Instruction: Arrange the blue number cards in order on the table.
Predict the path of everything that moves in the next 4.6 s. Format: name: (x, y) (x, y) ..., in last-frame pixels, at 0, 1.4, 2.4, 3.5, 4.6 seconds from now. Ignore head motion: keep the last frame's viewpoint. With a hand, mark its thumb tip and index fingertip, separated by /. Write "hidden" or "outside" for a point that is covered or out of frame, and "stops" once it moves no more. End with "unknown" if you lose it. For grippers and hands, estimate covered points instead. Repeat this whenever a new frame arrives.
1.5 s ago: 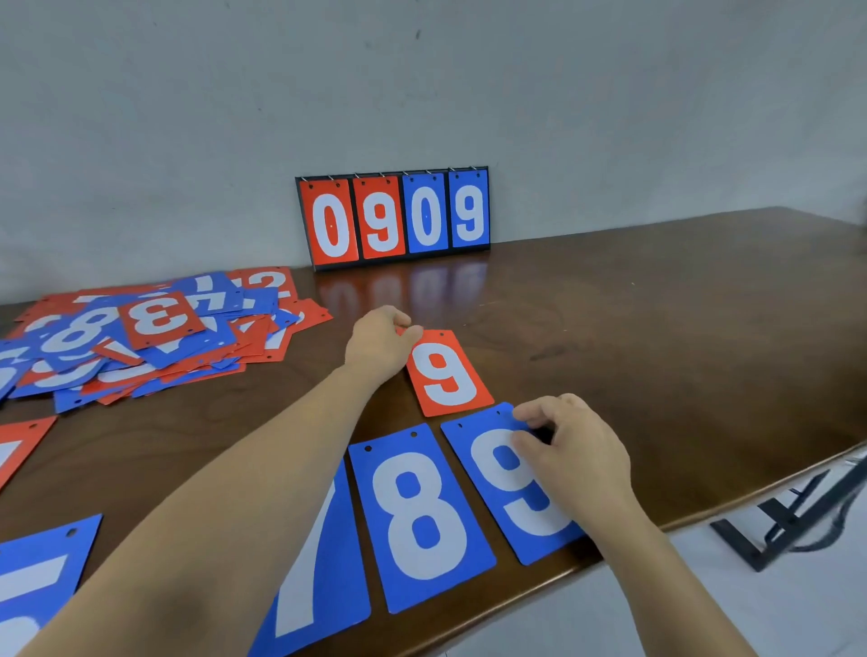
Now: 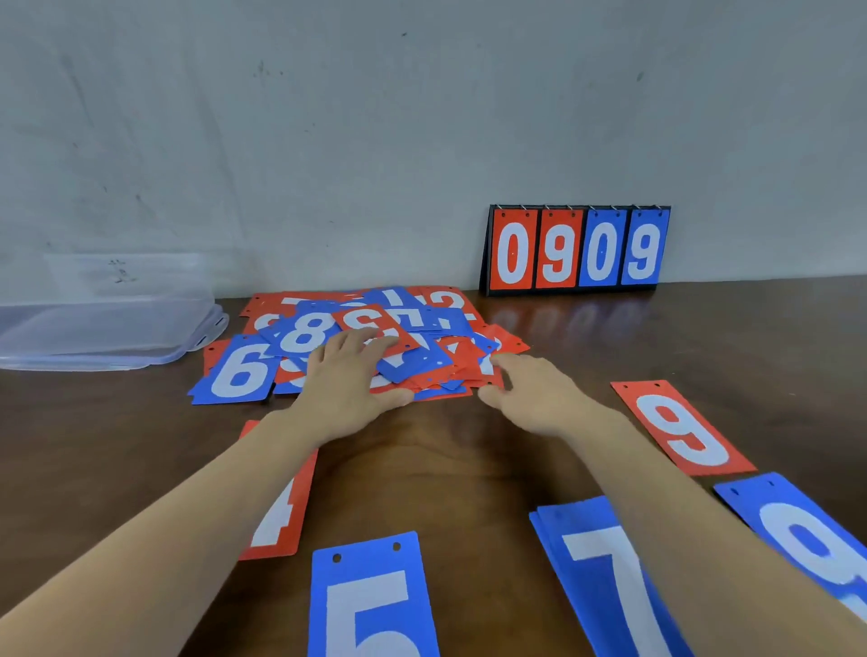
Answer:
red 3 card: (373, 326) (415, 273) (350, 341) (178, 486) (158, 506)
blue 8 card: (306, 332) (316, 328) (204, 314) (86, 421) (745, 539)
left hand: (415, 384)/(396, 329) (331, 353)/(286, 343) (191, 333)/(186, 328) (61, 438)/(43, 429) (625, 572)/(595, 511)
right hand: (478, 384)/(490, 362) (435, 287)/(437, 285) (381, 313)/(379, 308) (198, 408)/(219, 391) (792, 518)/(805, 565)

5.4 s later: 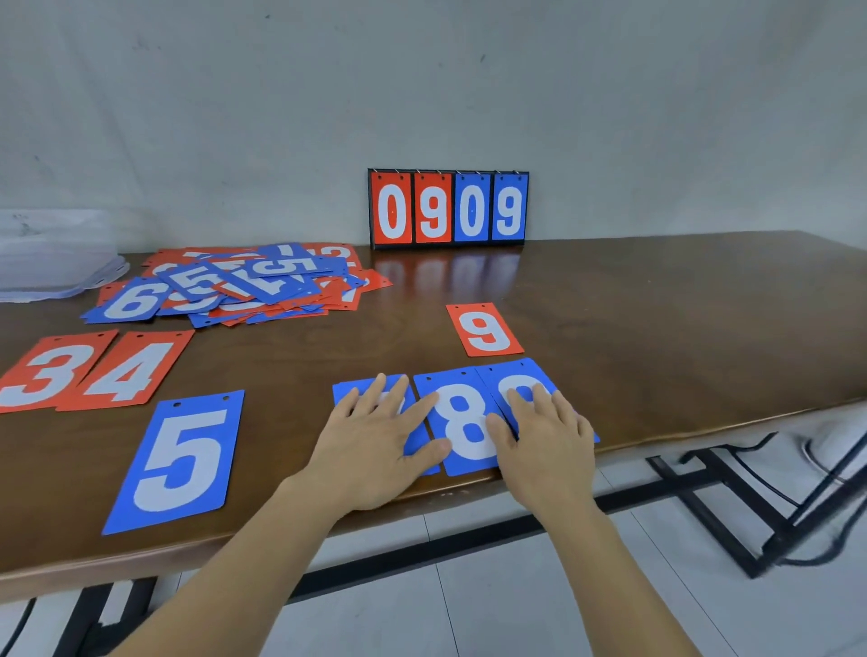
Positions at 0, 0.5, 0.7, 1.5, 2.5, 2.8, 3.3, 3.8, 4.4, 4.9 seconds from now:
left hand: (449, 445)/(439, 386) (441, 421)/(425, 358) (396, 407)/(378, 342) (130, 394)/(116, 352) (130, 430)/(141, 380) (141, 419)/(157, 381) (97, 381)/(121, 338) (156, 286)/(144, 271) (209, 286)/(174, 259) (199, 279)/(161, 258)
right hand: (495, 409)/(509, 386) (478, 348)/(488, 359) (457, 345)/(473, 370) (166, 406)/(211, 363) (273, 446)/(354, 406) (283, 448)/(338, 403) (119, 360)/(214, 317) (248, 287)/(282, 278) (256, 271)/(319, 250) (275, 278)/(285, 252)

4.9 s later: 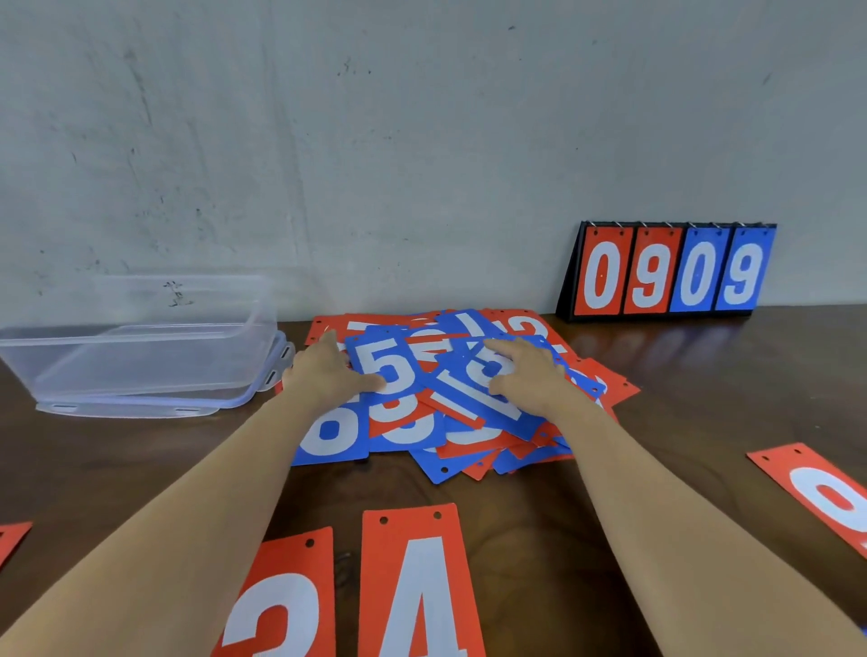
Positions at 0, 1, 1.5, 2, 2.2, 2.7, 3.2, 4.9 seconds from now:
blue 5 card: (385, 363) (373, 318) (373, 329) (364, 341) (358, 344) (175, 404) (198, 413) outside
blue 5 card: (490, 363) (501, 310) (421, 296) hidden hidden hidden hidden hidden
blue 6 card: (331, 431) (331, 431) (331, 431) (331, 431) (331, 431) (326, 417) (349, 399) outside
left hand: (389, 375)/(331, 338) (359, 335)/(348, 323) (357, 363)/(368, 338) (356, 367)/(352, 361) (344, 372)/(343, 363) (148, 430)/(149, 423) (167, 443)/(169, 432) outside
right hand: (489, 379)/(490, 337) (516, 332)/(515, 321) (415, 321)/(417, 359) (394, 344)/(389, 369) (383, 350)/(370, 370) (308, 430)/(392, 376) (343, 421)/(392, 374) outside

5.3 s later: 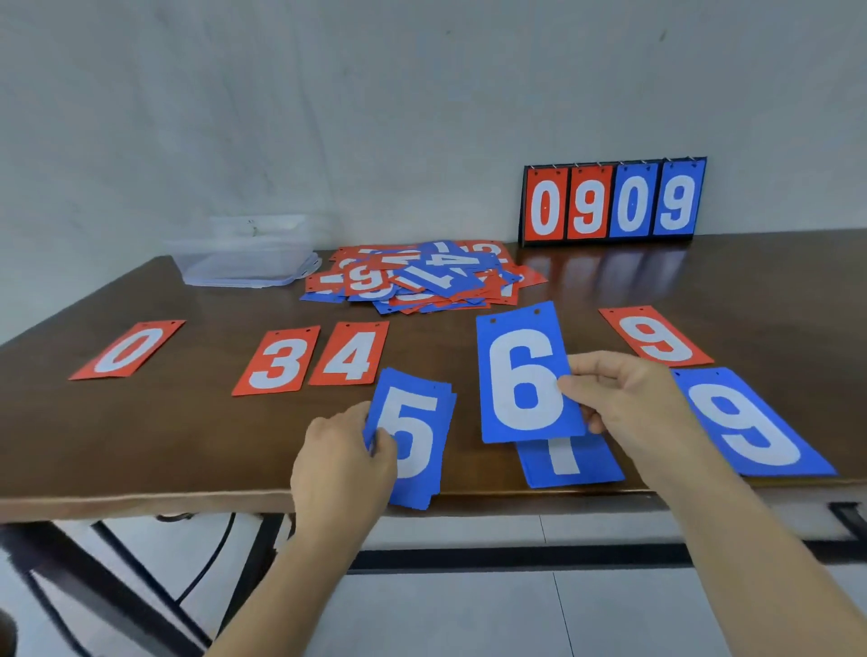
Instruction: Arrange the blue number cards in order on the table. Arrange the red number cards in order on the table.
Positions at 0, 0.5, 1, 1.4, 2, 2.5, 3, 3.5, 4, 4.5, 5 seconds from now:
stacked blue 7 cards: (566, 454) (566, 454) (548, 409) (563, 414) (574, 412) stops
red 4 card: (351, 354) (351, 354) (351, 354) (351, 354) (351, 354) (351, 354) (351, 354) (351, 354) (331, 355) stops
blue 5 card: (409, 433) (406, 435) (380, 431) (394, 417) (407, 423) (399, 433) stops
blue 6 card: (527, 375) (504, 392) (458, 437) (472, 435) (484, 431) (482, 434) (457, 407) (446, 413) stops
left hand: (375, 422)/(375, 409) (417, 468)/(427, 415) (413, 463)/(382, 453) (445, 485)/(433, 452) (440, 484)/(445, 405) (427, 487)/(430, 423) (414, 450)/(381, 367) (293, 367)/(291, 336) (275, 366)/(289, 337) (324, 301)/(322, 280) (382, 264)/(370, 247)
right hand: (561, 375)/(556, 368) (532, 389)/(538, 378) (494, 415)/(504, 422) (542, 462)/(552, 448) (499, 446)/(505, 438) (497, 457)/(501, 463) (417, 426)/(433, 421) (352, 359)/(369, 337) (322, 373)/(327, 347) (383, 310)/(401, 289) (426, 283)/(465, 257)

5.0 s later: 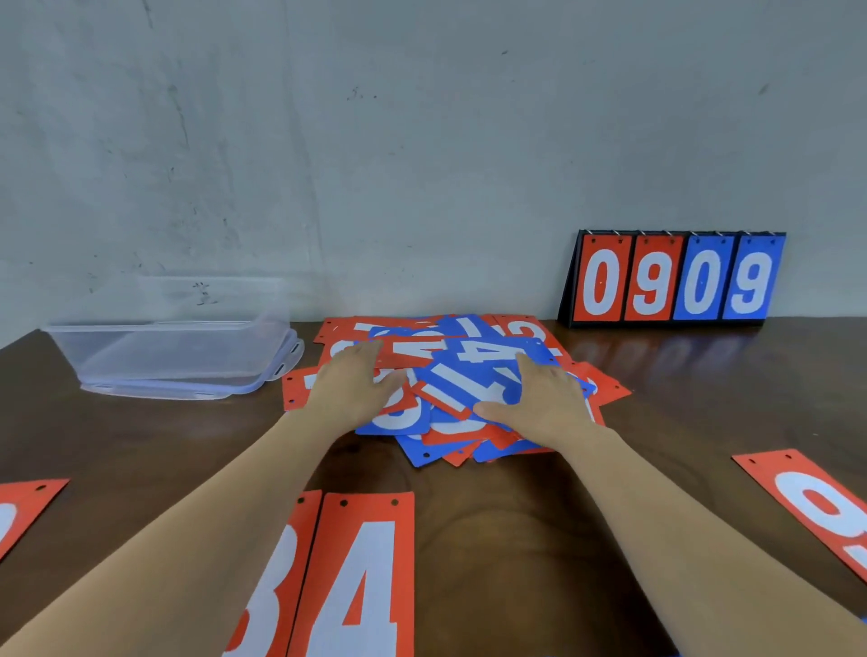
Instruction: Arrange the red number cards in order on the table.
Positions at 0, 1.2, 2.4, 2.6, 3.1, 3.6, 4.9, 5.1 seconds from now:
red 4 card: (413, 348) (379, 298) (185, 432) (200, 419) outside outside (389, 527) (385, 541)
blue 1 card: (474, 387) (487, 351) (245, 505) (165, 586) outside outside outside outside
left hand: (405, 369)/(381, 337) (359, 274)/(358, 274) (184, 385)/(189, 411) (146, 449)/(187, 470) outside/(13, 624) outside outside outside/(219, 618)
right hand: (473, 401)/(518, 355) (514, 374)/(514, 356) (272, 400)/(293, 431) (180, 479)/(228, 502) (109, 624)/(174, 522) outside/(208, 563) (380, 514)/(417, 465) (382, 522)/(412, 484)

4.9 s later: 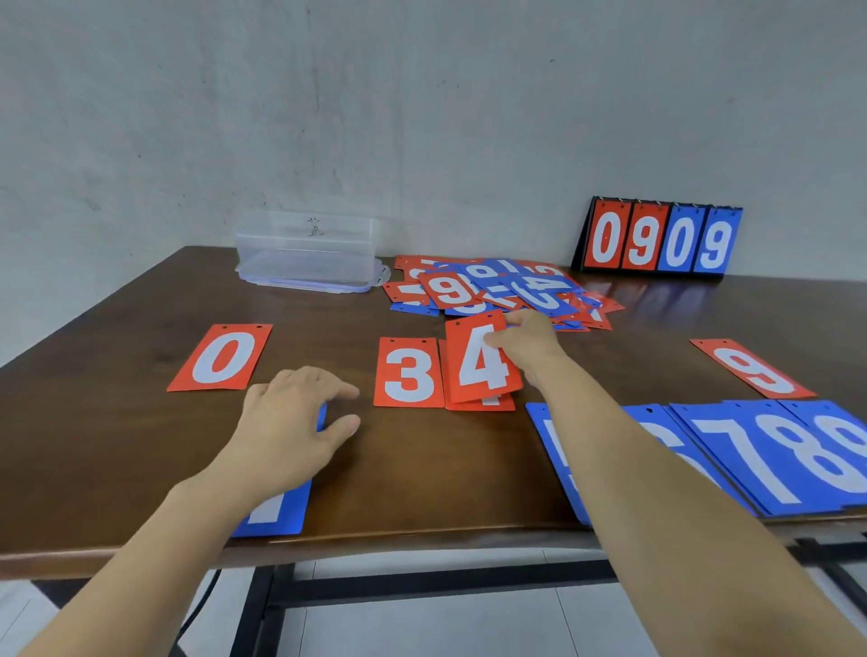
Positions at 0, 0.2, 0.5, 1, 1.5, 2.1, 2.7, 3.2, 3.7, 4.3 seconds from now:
red 4 card: (481, 356) (475, 369) (477, 376) (470, 368) (481, 368) stops
blue 1 card: hidden hidden hidden (499, 285) (499, 285) (503, 277) (491, 249) (461, 232) (457, 221) (346, 250)
blue 0 card: (539, 298) (539, 298) (539, 298) (539, 298) (539, 298) (539, 295) (547, 284) (534, 239) (491, 232) (456, 251)
left hand: (358, 408)/(362, 383) (407, 400)/(415, 365) (416, 392)/(428, 369) (412, 385)/(427, 368) (436, 309)/(431, 302) (507, 288)/(475, 260) (460, 263)/(455, 266) (445, 272)/(445, 262) (456, 274)/(458, 261) (321, 286)/(326, 271)
right hand: (485, 337)/(500, 320) (480, 349)/(494, 335) (474, 345)/(490, 324) (464, 390)/(456, 357) (518, 321)/(518, 310) (534, 308)/(561, 292) (564, 293)/(572, 294) (554, 247)/(550, 259) (505, 238)/(502, 244) (470, 254)/(481, 254)

